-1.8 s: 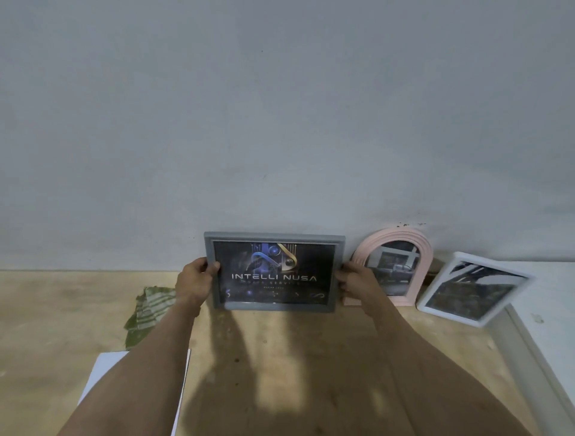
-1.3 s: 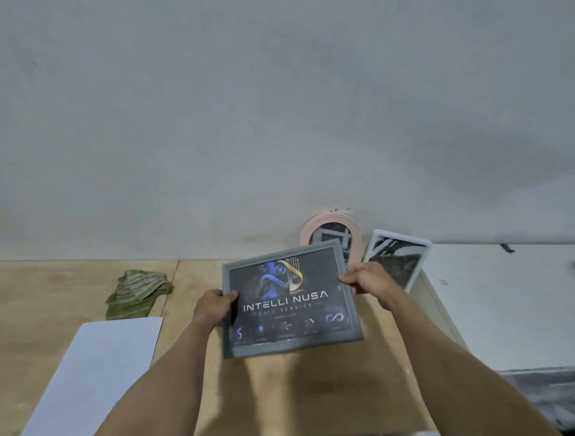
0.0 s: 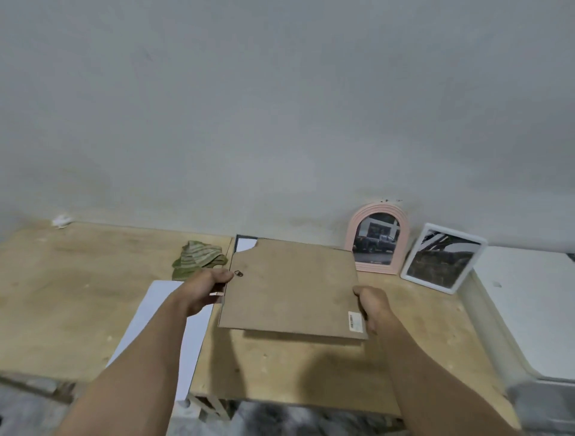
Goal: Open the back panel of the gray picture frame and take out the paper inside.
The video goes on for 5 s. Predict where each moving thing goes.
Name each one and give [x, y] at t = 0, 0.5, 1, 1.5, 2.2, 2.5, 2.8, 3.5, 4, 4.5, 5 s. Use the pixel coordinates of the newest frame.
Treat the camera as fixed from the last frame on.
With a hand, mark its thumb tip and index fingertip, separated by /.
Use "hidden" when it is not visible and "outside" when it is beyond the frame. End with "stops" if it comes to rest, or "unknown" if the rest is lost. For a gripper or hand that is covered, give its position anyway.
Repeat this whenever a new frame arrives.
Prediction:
gray picture frame: [293, 289] [293, 334] [288, 344] stops
brown back panel: [293, 289] [294, 336] [289, 347] [288, 349] [295, 342] [324, 326] [386, 317] [422, 357] stops
left hand: [229, 277]/[237, 280] [235, 330]/[242, 329] [243, 319]/[243, 319] [265, 311]/[253, 309] [263, 292]/[249, 303] [285, 277]/[286, 287] [323, 308]/[324, 306] [361, 328]/[361, 337] [262, 322]/[264, 328] [244, 329]/[238, 334] [251, 328]/[247, 335]
right hand: [355, 292]/[349, 296] [349, 339]/[350, 347] [345, 355]/[346, 344] [323, 392]/[350, 359] [340, 356]/[346, 354] [385, 334]/[383, 333] [454, 343]/[452, 339] [495, 362]/[488, 369] [365, 327]/[364, 312] [340, 354]/[344, 363] [336, 359]/[343, 353]

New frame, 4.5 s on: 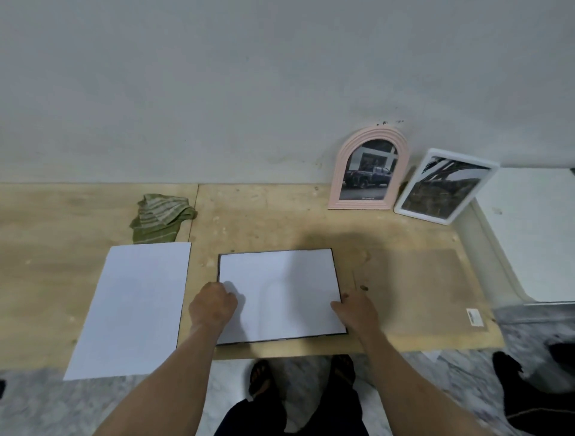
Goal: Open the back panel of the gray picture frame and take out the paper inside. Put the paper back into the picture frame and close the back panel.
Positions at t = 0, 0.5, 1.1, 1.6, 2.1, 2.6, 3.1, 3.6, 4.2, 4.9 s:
paper with dark logo print and white back: [279, 295] [276, 295] [276, 295] [270, 279] [192, 272] [46, 295] [38, 293] stops
white paper with blue logo print: [133, 307] [133, 307] [133, 307] [133, 307] [133, 307] [133, 307] [133, 307] [139, 311] [135, 273] [285, 295]
left hand: [226, 291]/[221, 295] [234, 289]/[230, 296] [223, 287]/[220, 289] [211, 280]/[200, 287] [131, 322]/[117, 333] outside outside [89, 371]/[80, 386] [71, 334]/[70, 333] [226, 289]/[228, 292]
right hand: [335, 303]/[339, 312] [330, 307]/[336, 298] [334, 304]/[337, 303] [323, 279]/[324, 285] [240, 236]/[243, 237] [78, 232]/[79, 232] [76, 232]/[76, 233] [139, 252]/[138, 249] [173, 221]/[177, 218] [340, 280]/[344, 283]

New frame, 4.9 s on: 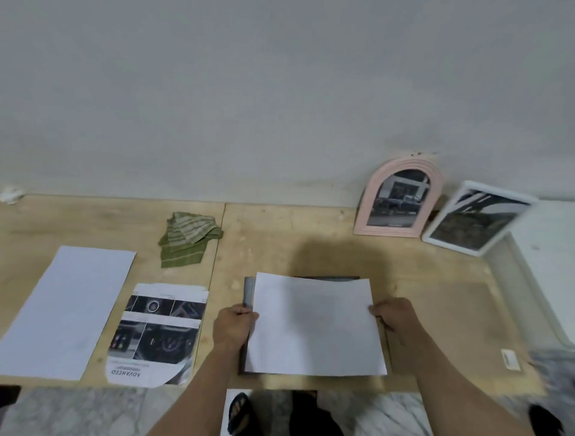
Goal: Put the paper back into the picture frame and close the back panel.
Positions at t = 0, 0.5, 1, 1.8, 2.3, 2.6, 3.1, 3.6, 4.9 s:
gray picture frame: [304, 324] [304, 324] [304, 324] [304, 324] [304, 324] [304, 324] [304, 324] [304, 324] [304, 306]
brown back panel: [451, 326] [451, 326] [451, 326] [451, 326] [461, 327] [462, 321] [315, 325] [310, 326] [310, 313]
left hand: [256, 316]/[257, 319] [247, 319]/[251, 321] [244, 305]/[247, 313] [391, 311]/[392, 321] [404, 309]/[399, 323] [391, 312]/[401, 311] [246, 332]/[251, 325] [251, 325]/[250, 323] [250, 332]/[253, 319]
right hand: [372, 313]/[378, 317] [364, 309]/[369, 311] [361, 301]/[366, 306] [478, 333]/[479, 328] [513, 337]/[511, 330] [523, 338]/[522, 340] [377, 329]/[375, 324] [376, 335]/[369, 328] [365, 336]/[368, 322]

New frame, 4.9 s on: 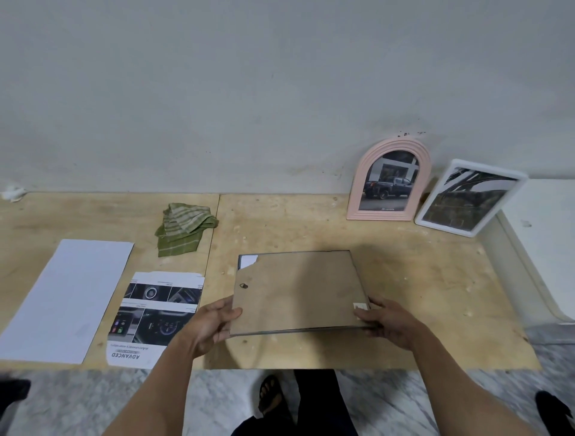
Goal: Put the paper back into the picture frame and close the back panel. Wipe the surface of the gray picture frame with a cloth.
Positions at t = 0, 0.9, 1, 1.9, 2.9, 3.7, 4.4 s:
gray picture frame: [298, 292] [298, 290] [299, 286] [243, 191] [169, 297] [202, 310] [218, 302]
white paper with blue logo print: hidden hidden hidden [245, 191] [172, 298] [204, 311] [219, 304]
green striped cloth: [185, 228] [185, 228] [185, 228] [185, 228] [185, 228] [259, 214] [288, 238]
left hand: [241, 313]/[244, 301] [242, 314]/[243, 311] [244, 313]/[245, 309] [186, 202]/[184, 207] [102, 309]/[107, 316] [144, 311]/[146, 318] [163, 295]/[163, 305]
right hand: [353, 314]/[356, 300] [359, 303]/[358, 308] [360, 298]/[360, 304] [285, 181]/[306, 180] [196, 209]/[204, 201] [255, 221]/[249, 217] [289, 243]/[290, 224]

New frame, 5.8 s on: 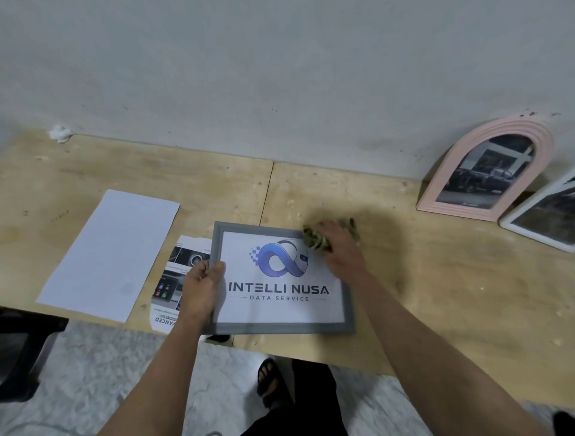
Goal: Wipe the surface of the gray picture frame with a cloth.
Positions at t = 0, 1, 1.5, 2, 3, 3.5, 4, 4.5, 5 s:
gray picture frame: [279, 278] [290, 279] [296, 278] [300, 280] [301, 276] [305, 274] [303, 269] [302, 272] [311, 266]
white paper with blue logo print: [279, 278] [290, 279] [296, 278] [300, 280] [301, 276] [305, 274] [303, 269] [302, 272] [311, 266]
green striped cloth: [329, 236] [310, 309] [333, 261] [277, 318] [263, 309] [336, 269] [284, 247] [266, 313] [267, 221]
left hand: [223, 264]/[220, 275] [232, 269]/[231, 278] [243, 264]/[242, 271] [244, 269]/[245, 274] [241, 263]/[242, 270] [243, 259]/[250, 265] [242, 254]/[248, 256] [239, 256]/[248, 261] [251, 246]/[261, 249]
right hand: [331, 252]/[313, 225] [309, 330]/[288, 306] [335, 281]/[322, 250] [276, 346]/[260, 309] [253, 332]/[242, 307] [320, 254]/[347, 237] [272, 249]/[273, 227] [268, 330]/[243, 311] [279, 238]/[260, 209]

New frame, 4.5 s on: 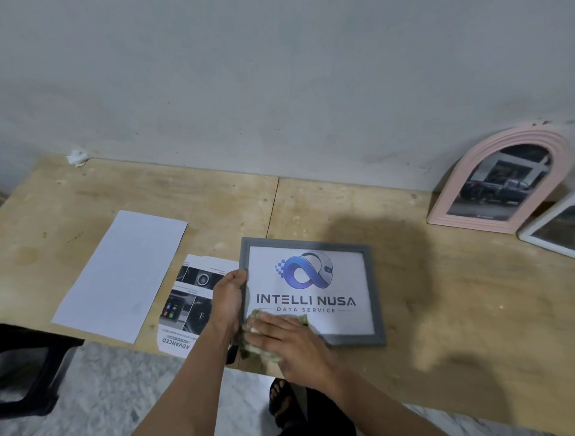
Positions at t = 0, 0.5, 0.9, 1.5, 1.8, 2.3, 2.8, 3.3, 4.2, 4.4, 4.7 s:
gray picture frame: [308, 291] [317, 285] [302, 280] [305, 286] [303, 281] [301, 284] [278, 294] [206, 256] [169, 235] [170, 236] [181, 220]
white paper with blue logo print: [308, 291] [317, 285] [302, 280] [305, 286] [303, 281] [301, 284] [278, 294] [206, 256] [169, 235] [170, 236] [181, 220]
green striped cloth: [272, 333] [277, 236] [276, 330] [312, 307] [345, 234] [344, 312] [250, 313] [215, 186] [232, 160] [231, 154] [231, 154]
left hand: [244, 275]/[253, 280] [255, 265]/[265, 268] [244, 267]/[244, 276] [250, 262]/[249, 271] [248, 259]/[248, 272] [245, 265]/[246, 276] [218, 282]/[217, 291] [138, 260]/[142, 266] [105, 244]/[108, 247] [101, 244]/[104, 247] [111, 227]/[113, 233]
right hand: [273, 352]/[247, 332] [284, 256]/[264, 228] [284, 343]/[252, 329] [324, 330]/[294, 314] [359, 253]/[337, 233] [341, 330]/[332, 317] [259, 308]/[250, 289] [250, 189]/[233, 176] [239, 189]/[234, 176] [230, 171]/[229, 178] [246, 184]/[240, 183]

